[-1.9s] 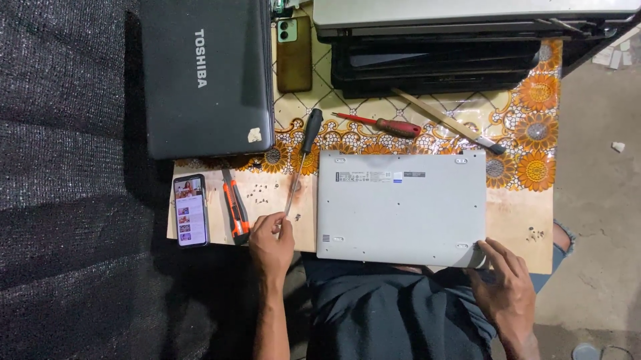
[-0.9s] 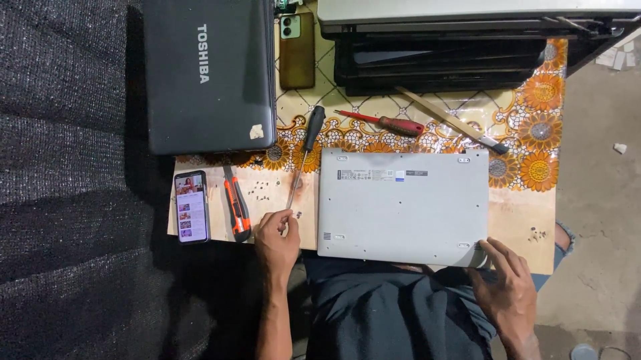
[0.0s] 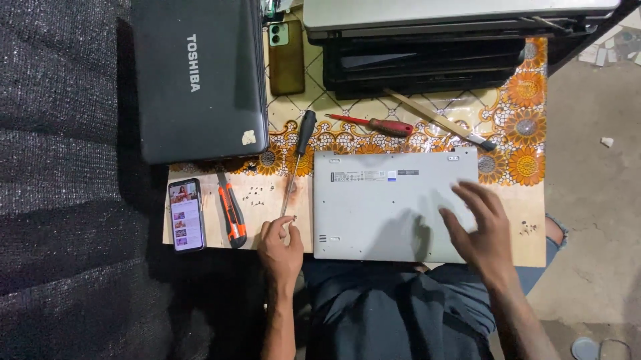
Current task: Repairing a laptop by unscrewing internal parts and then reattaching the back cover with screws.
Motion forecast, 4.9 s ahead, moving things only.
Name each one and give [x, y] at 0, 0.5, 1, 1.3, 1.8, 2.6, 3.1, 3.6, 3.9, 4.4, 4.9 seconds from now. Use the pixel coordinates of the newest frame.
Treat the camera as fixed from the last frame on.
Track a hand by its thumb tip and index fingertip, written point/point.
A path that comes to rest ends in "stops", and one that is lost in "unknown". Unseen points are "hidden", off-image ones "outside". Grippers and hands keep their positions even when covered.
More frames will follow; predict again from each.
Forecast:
red screwdriver: [376, 124] [376, 123] [421, 134] [440, 189] [452, 195] [479, 272] [476, 280] [470, 281] [467, 277] [452, 273] [451, 269]
left hand: [289, 228]/[290, 219] [289, 229]/[290, 219] [290, 226]/[291, 217] [291, 226]/[291, 218] [290, 224]/[292, 222] [373, 240]/[379, 239] [374, 241]/[380, 240] [373, 241]/[378, 240] [374, 240]/[379, 239] [373, 237]/[377, 233] [373, 235]/[378, 231]
right hand: [441, 209]/[450, 186] [392, 139]/[380, 126] [424, 160]/[436, 143] [450, 218]/[464, 198] [472, 221]/[491, 202] [518, 306]/[575, 304] [509, 313]/[573, 310] [500, 317]/[562, 309] [499, 311]/[555, 304] [487, 305]/[512, 282] [480, 297]/[505, 275]

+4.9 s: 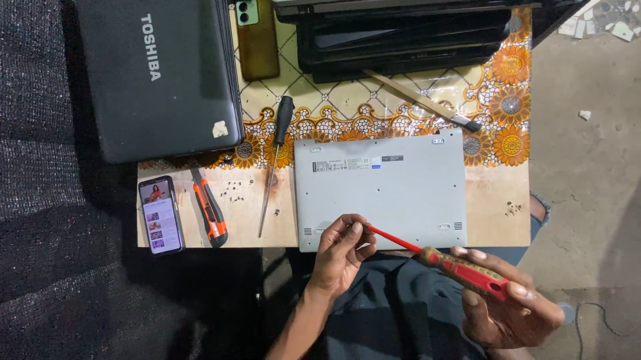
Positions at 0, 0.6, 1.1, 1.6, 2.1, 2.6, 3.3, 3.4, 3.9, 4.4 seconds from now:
red screwdriver: [441, 261] [462, 201] [425, 142] [411, 138] [406, 137] [381, 115] [382, 134] [375, 136] [385, 130] [387, 124]
small black screw: [366, 225] [392, 175] [375, 142] [365, 140] [362, 141] hidden hidden hidden hidden hidden
left hand: [360, 228]/[364, 223] [358, 199]/[359, 191] [366, 152]/[364, 136] stops
right hand: [471, 288]/[496, 265] [487, 224]/[532, 226] [445, 153]/[467, 138] [425, 147]/[446, 128] [419, 143]/[438, 126] [388, 105]/[382, 99] [371, 138]/[381, 133] [366, 142]/[373, 137] [386, 124]/[403, 129] [394, 121]/[407, 126]

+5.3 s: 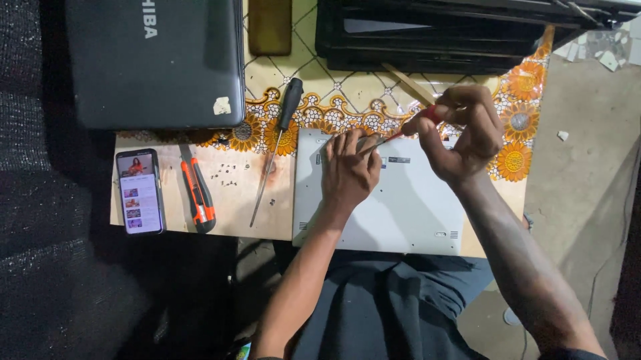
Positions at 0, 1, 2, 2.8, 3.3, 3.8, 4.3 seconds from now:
red screwdriver: [413, 127] [418, 136] [419, 139] [394, 145] [454, 187] [454, 218] [458, 228]
left hand: [375, 150]/[379, 138] [376, 151]/[379, 135] [375, 153]/[378, 138] [375, 152]/[375, 145] [284, 193]/[285, 183] [270, 210]/[272, 202] [270, 211]/[273, 205]
right hand: [419, 115]/[437, 119] [419, 140]/[440, 131] [418, 137]/[440, 127] [384, 139]/[393, 143] [459, 201]/[508, 210] [465, 231]/[515, 235] [467, 240]/[520, 247]

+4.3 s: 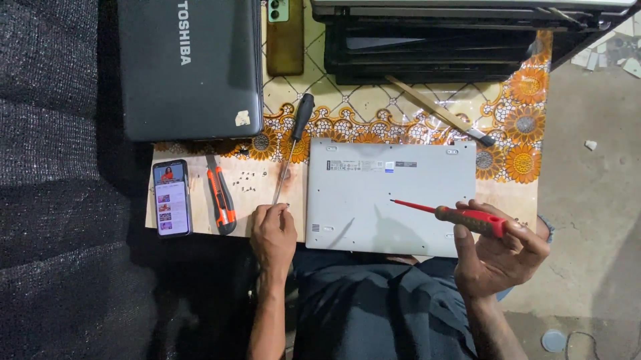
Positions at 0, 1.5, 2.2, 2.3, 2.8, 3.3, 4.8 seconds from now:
red screwdriver: [451, 214] [451, 217] [427, 236] [420, 240] [420, 243] [420, 247] [472, 238]
small black screw: hidden hidden hidden [340, 217] [349, 223] [350, 224] [395, 212]
left hand: [283, 211]/[286, 206] [279, 210]/[280, 207] [333, 218]/[333, 217] [340, 220]/[339, 215] [347, 223]/[346, 218] [349, 227]/[347, 222] [378, 215]/[387, 218]
right hand: [460, 225]/[508, 228] [461, 228]/[512, 228] [444, 257]/[498, 251] [434, 262]/[490, 255] [436, 265]/[491, 263] [433, 266]/[490, 268] [489, 258]/[554, 263]

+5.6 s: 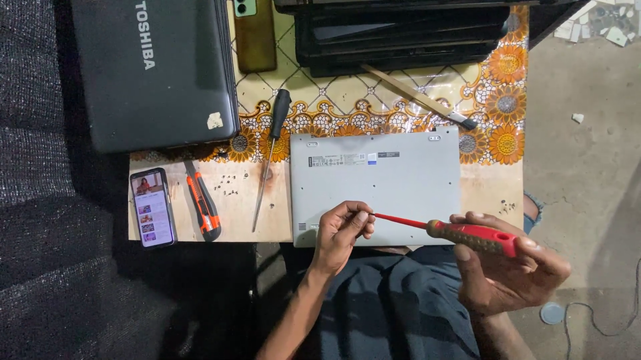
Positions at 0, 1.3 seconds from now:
right hand: [464, 248]/[524, 245] [456, 257]/[521, 259]

